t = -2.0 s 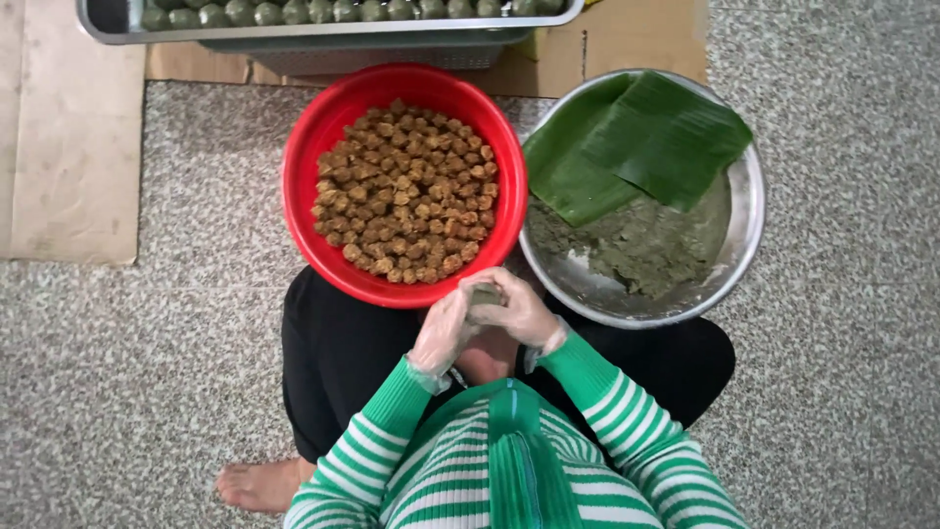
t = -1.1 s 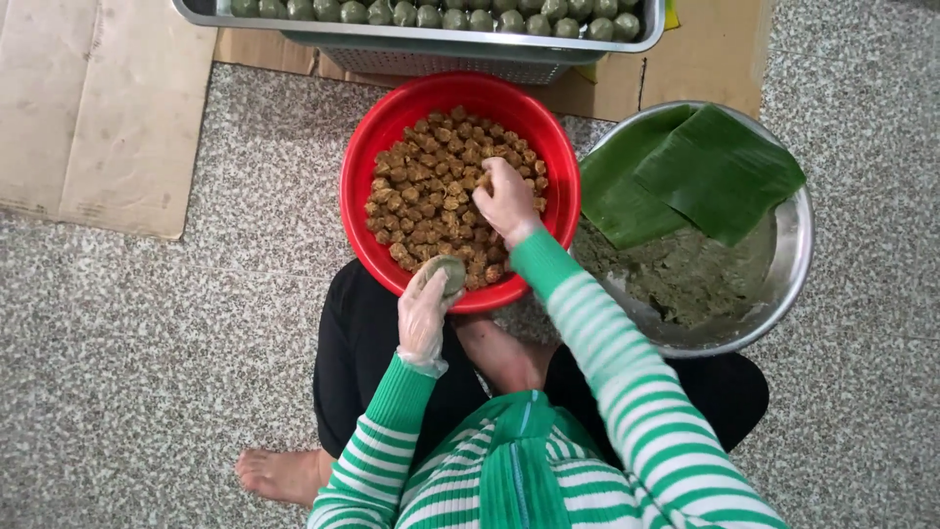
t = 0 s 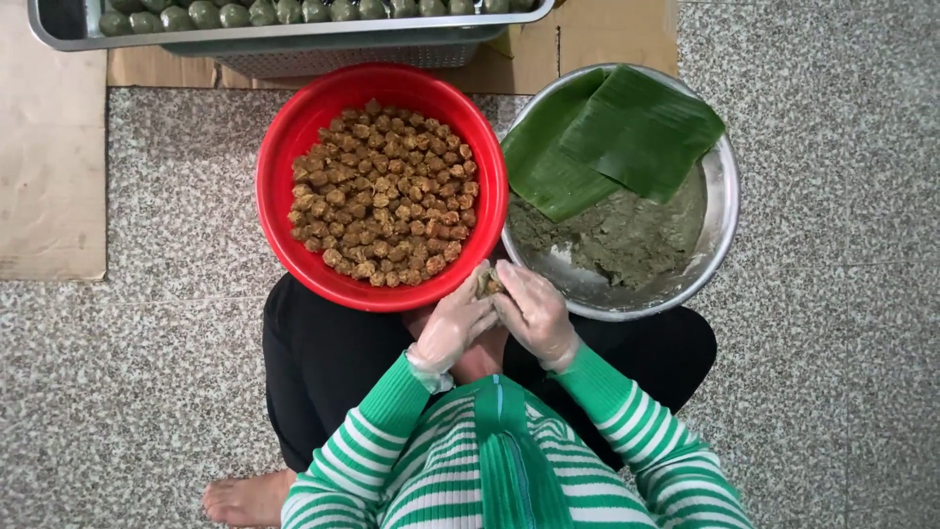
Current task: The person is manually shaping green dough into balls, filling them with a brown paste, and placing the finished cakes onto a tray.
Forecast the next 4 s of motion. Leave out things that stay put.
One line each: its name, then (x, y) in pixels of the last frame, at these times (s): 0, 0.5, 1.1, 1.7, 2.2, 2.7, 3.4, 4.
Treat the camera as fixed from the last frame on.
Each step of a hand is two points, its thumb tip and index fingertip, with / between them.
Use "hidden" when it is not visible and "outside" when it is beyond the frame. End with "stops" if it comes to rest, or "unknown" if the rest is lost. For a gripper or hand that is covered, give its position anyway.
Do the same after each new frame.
green dough ball: (488, 282) (498, 293) (523, 303) (513, 299) (523, 292) (521, 290) (499, 284) hidden
left hand: (494, 310)/(499, 284) (498, 285)/(502, 272) (525, 324)/(534, 272) (508, 301)/(523, 278) (516, 291)/(521, 256) (517, 287)/(533, 267) (520, 288)/(525, 280) (560, 239)/(589, 229)
right hand: (492, 295)/(495, 267) (490, 311)/(499, 275) (497, 314)/(501, 292) (576, 266)/(567, 270) (509, 308)/(518, 279) (508, 305)/(525, 274) (575, 267)/(564, 275) (569, 249)/(601, 198)

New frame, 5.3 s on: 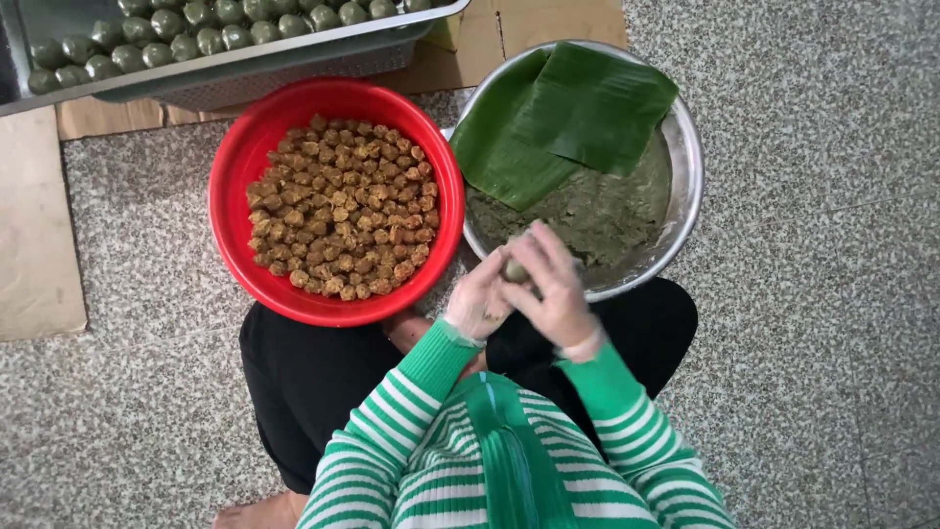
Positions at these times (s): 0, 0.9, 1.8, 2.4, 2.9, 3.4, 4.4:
green dough ball: (515, 270) (452, 263) (481, 285) (452, 272) (163, 174) (12, 82) hidden
left hand: (497, 249)/(523, 238) (441, 248)/(456, 227) (489, 282)/(486, 261) (426, 244)/(430, 223) (128, 168)/(129, 183) (41, 97)/outside (409, 220)/(415, 197)
right hand: (497, 290)/(516, 239) (526, 233)/(524, 237) (480, 288)/(473, 271) (517, 258)/(521, 258) (521, 253)/(529, 252) (531, 254)/(540, 256) (551, 248)/(549, 219)

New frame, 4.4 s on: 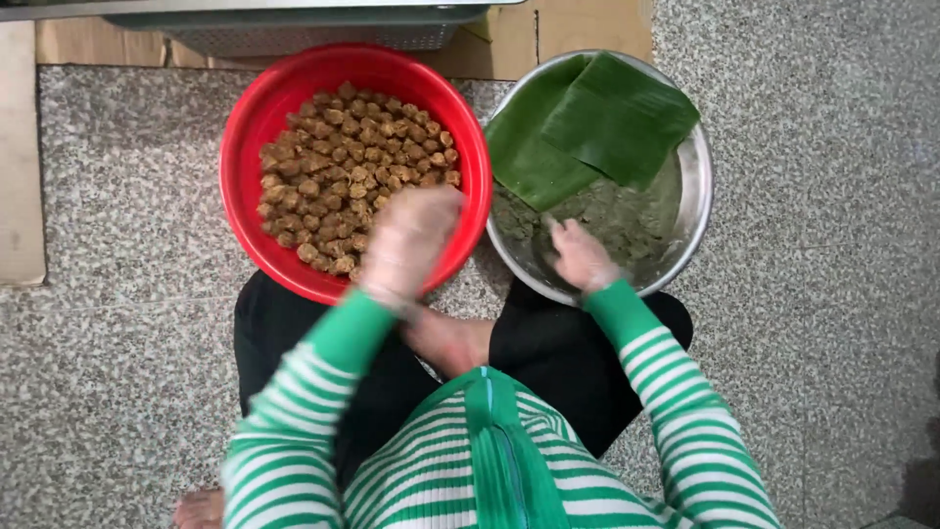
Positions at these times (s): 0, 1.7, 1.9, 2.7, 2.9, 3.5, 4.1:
green dough ball: hidden (566, 249) hidden hidden hidden (454, 296) (273, 300)
left hand: (442, 213)/(453, 190) (565, 226)/(570, 240) (516, 228)/(561, 196) (538, 269)/(555, 245) (504, 297)/(506, 266) (455, 291)/(468, 287) (272, 292)/(280, 277)
right hand: (556, 256)/(556, 227) (572, 239)/(573, 223) (539, 238)/(575, 190) (508, 267)/(528, 209) (484, 288)/(487, 228) (438, 317)/(427, 281) (418, 222)/(416, 208)

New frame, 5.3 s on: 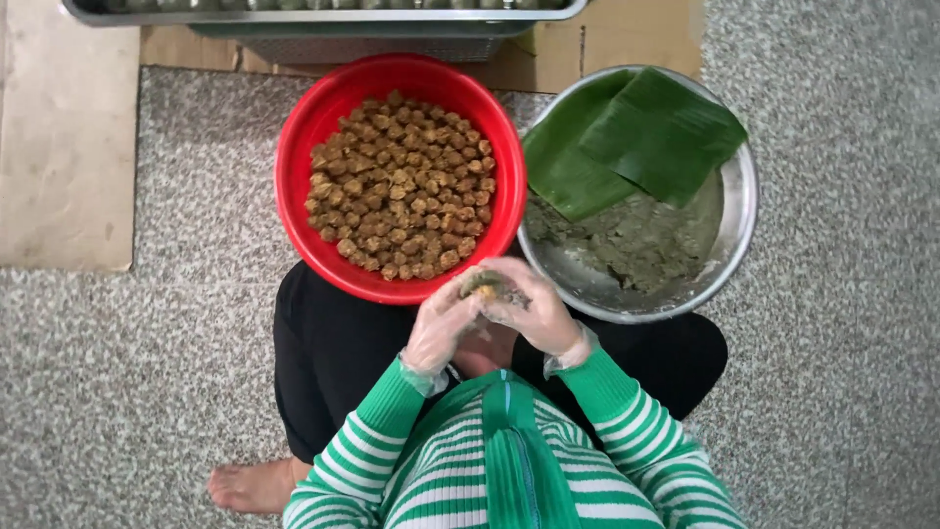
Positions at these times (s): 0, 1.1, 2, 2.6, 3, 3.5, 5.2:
green dough ball: (493, 291) (523, 324) (541, 327) (555, 324) (533, 311) (539, 319) hidden
left hand: (478, 300)/(475, 268) (522, 330)/(525, 313) (538, 338)/(544, 309) (544, 330)/(552, 295) (545, 328)/(549, 299) (531, 311)/(538, 301) (521, 261)/(559, 275)
right hand: (475, 314)/(485, 262) (514, 351)/(513, 299) (526, 335)/(537, 306) (530, 319)/(542, 296) (579, 299)/(573, 282) (518, 333)/(523, 291) (514, 274)/(559, 212)

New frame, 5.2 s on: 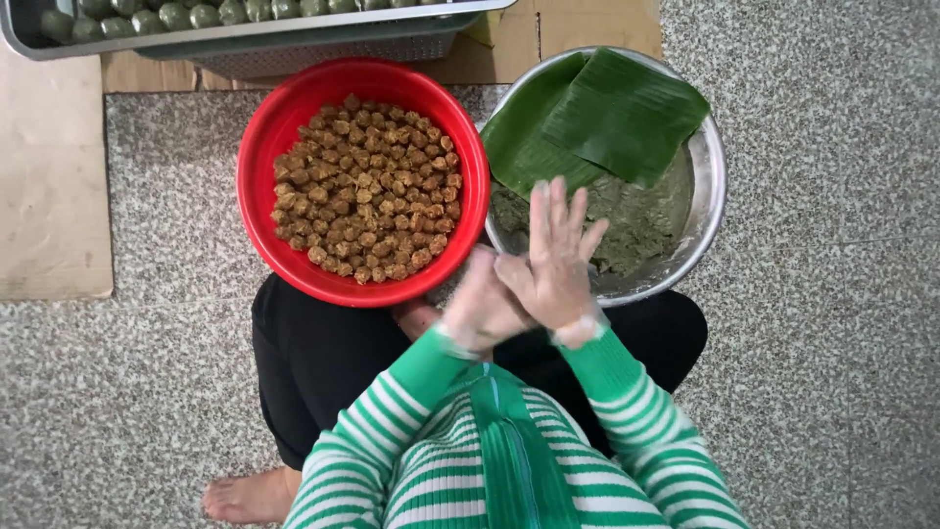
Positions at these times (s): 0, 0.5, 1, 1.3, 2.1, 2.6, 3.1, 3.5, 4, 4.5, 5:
green dough ball: hidden hidden (513, 285) (517, 295) (518, 299) (511, 295) (515, 285) (528, 290) (544, 296) (531, 289) (361, 218)
left hand: (492, 250)/(531, 260) (433, 282)/(467, 223) (489, 264)/(527, 262) (504, 286)/(516, 276) (524, 306)/(527, 281) (514, 305)/(510, 271) (509, 271)/(519, 247) (519, 246)/(550, 227) (523, 267)/(554, 274) (516, 277)/(538, 270) (328, 191)/(370, 197)
right hand: (484, 263)/(522, 197) (424, 374)/(428, 282) (490, 310)/(511, 258) (493, 318)/(513, 267) (529, 302)/(533, 286) (525, 303)/(529, 294) (573, 246)/(572, 234) (498, 295)/(520, 233) (544, 286)/(587, 216) (512, 305)/(528, 258) (537, 283)/(543, 253)

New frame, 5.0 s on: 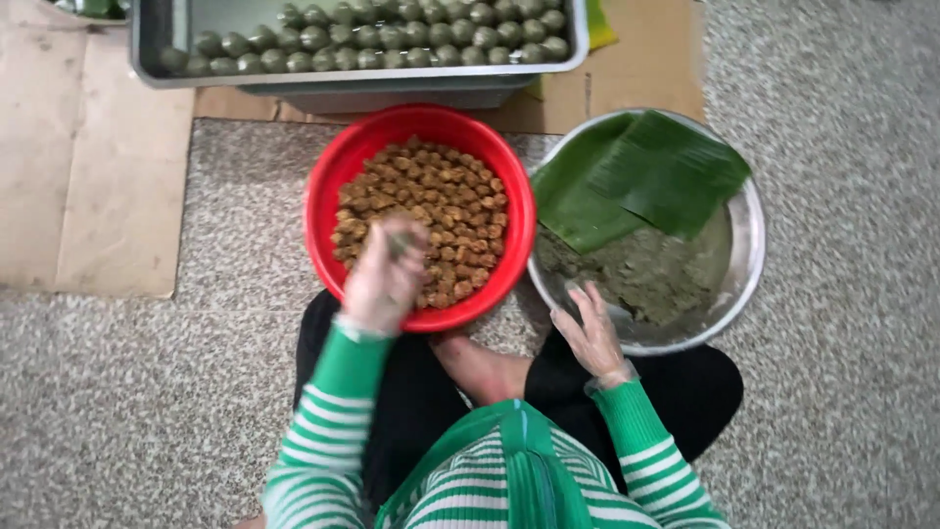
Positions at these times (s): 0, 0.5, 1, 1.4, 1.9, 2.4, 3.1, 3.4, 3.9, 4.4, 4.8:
green dough ball: (399, 244) (276, 129) (166, 28) (171, 29) hidden hidden hidden hidden hidden hidden hidden
left hand: (372, 218)/(410, 226) (133, 28)/(132, 38) (138, 17)/outside (159, 67)/(163, 46) (342, 160)/(347, 124) (532, 273)/(544, 257) (558, 322)/(554, 323) (559, 304)/(556, 298) (596, 260)/(604, 259) (586, 259)/(595, 263) (554, 257)/(589, 241)
right hand: (557, 320)/(564, 290) (549, 296)/(560, 283) (547, 304)/(560, 287) (548, 302)/(563, 286) (583, 303)/(568, 271) (586, 295)/(583, 281) (573, 282)/(562, 273) (573, 277)/(578, 273) (577, 305)/(599, 256) (610, 280)/(607, 271) (578, 271)/(597, 236)

